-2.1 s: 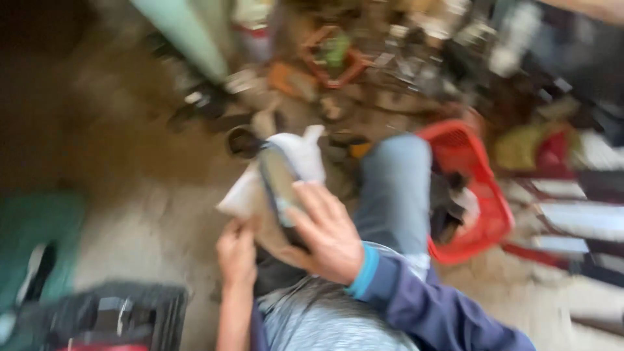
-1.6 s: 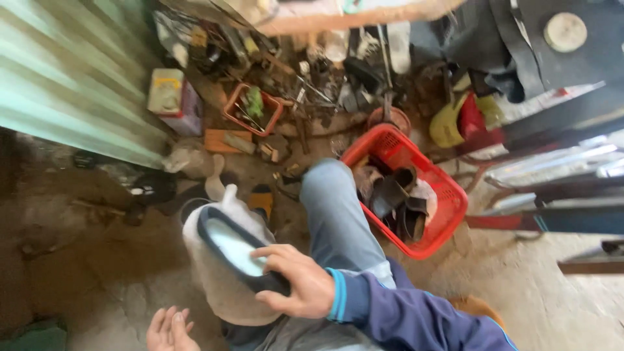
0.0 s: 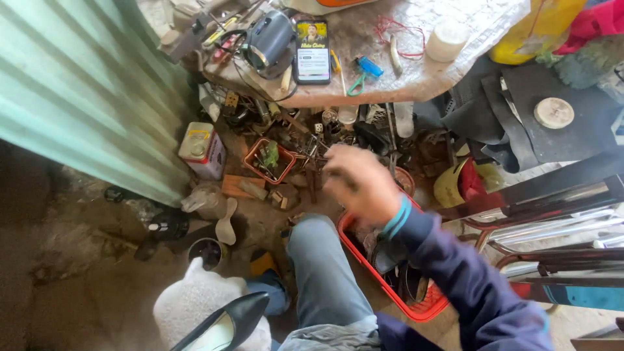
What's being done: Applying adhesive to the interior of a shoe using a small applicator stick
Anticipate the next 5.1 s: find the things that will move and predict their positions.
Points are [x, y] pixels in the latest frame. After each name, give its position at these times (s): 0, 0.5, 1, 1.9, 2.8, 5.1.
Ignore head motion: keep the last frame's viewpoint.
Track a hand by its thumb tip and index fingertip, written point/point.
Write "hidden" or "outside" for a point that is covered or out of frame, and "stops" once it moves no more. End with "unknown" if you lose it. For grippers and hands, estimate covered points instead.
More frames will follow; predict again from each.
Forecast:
black pointed shoe: hidden hidden hidden outside outside [222, 336]
small white plastic jar: [447, 41] [441, 38] [449, 72] outside outside [191, 138]
right hand: [329, 190]/[325, 177] [437, 52]/[460, 24] [442, 77]/[456, 87] outside outside [231, 211]/[214, 202]

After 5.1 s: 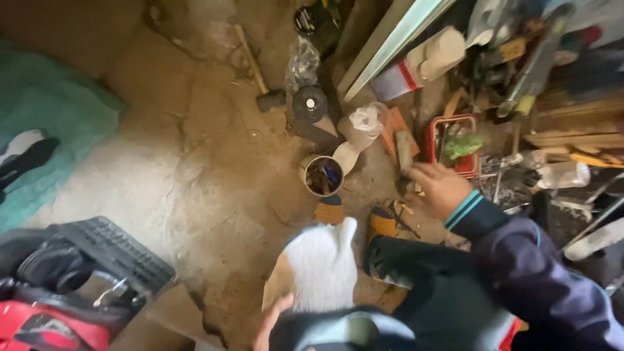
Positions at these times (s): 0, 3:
black pointed shoe: [346, 331] outside
left hand: [328, 350]/[304, 300] outside
right hand: [412, 190]/[405, 161] outside

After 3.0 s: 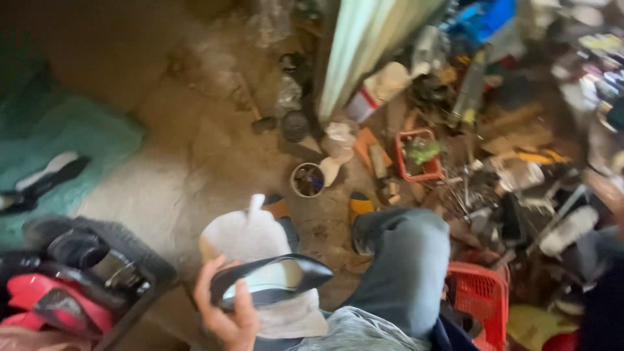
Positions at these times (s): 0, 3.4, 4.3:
black pointed shoe: [268, 280] hidden [200, 350]
right hand: [539, 130]/[535, 140] outside [286, 323]/[283, 304]

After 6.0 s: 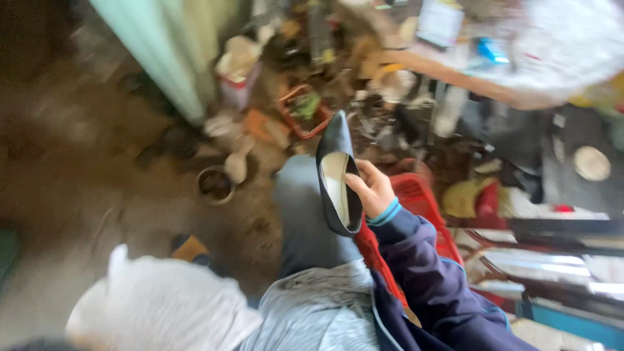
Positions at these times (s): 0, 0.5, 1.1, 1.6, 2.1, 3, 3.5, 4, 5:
black pointed shoe: [338, 177] [530, 47] hidden hidden hidden hidden hidden hidden hidden
white towel: [161, 304] [161, 304] [161, 304] [159, 290] [273, 183] [309, 196] [311, 188] [301, 201] [308, 154]
right hand: [348, 175]/[348, 161] [515, 77]/[525, 57] [320, 223]/[309, 203] [249, 262]/[240, 256] unknown

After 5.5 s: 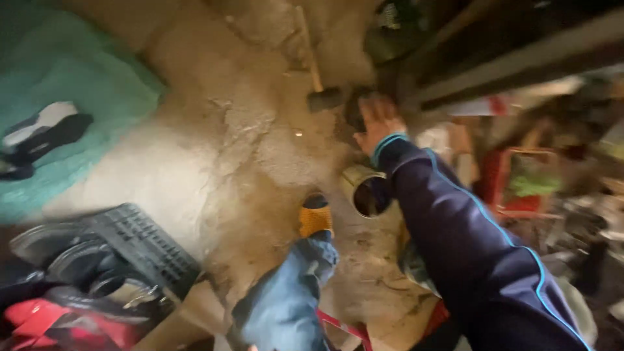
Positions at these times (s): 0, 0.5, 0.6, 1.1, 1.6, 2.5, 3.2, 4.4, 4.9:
dark glue jar: [369, 112] [355, 124] [357, 138] outside outside outside outside outside outside
black round jar lid: [369, 107] [354, 122] [356, 136] outside outside outside outside outside outside
right hand: [359, 137]/[365, 103] [353, 151]/[350, 104] [359, 171]/[351, 117] outside outside outside outside outside/[425, 347] [462, 350]/[430, 347]

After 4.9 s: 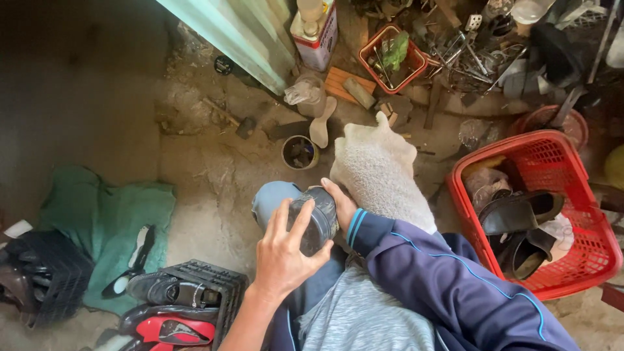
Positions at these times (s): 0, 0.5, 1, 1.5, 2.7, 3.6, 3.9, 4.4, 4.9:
black round jar lid: [309, 224] [308, 224] [306, 223] [261, 224] [235, 261] hidden hidden hidden hidden
small white applicator stick: hidden hidden hidden [298, 221] [286, 216] [300, 221] [256, 228] [298, 239] [301, 237]
left hand: [327, 240]/[310, 202] [325, 243]/[311, 201] [322, 247]/[311, 200] [279, 238]/[274, 194] [298, 221]/[291, 217] [303, 220]/[300, 222] [250, 226]/[248, 231] [299, 248]/[298, 245] [296, 263]/[298, 250]
right hand: [323, 178]/[309, 191] [325, 177]/[308, 190] [318, 175]/[306, 187] [312, 175]/[305, 185] [334, 177]/[321, 175] [318, 177]/[314, 174] [319, 177]/[313, 174] [323, 179]/[313, 178] [323, 180]/[313, 179]

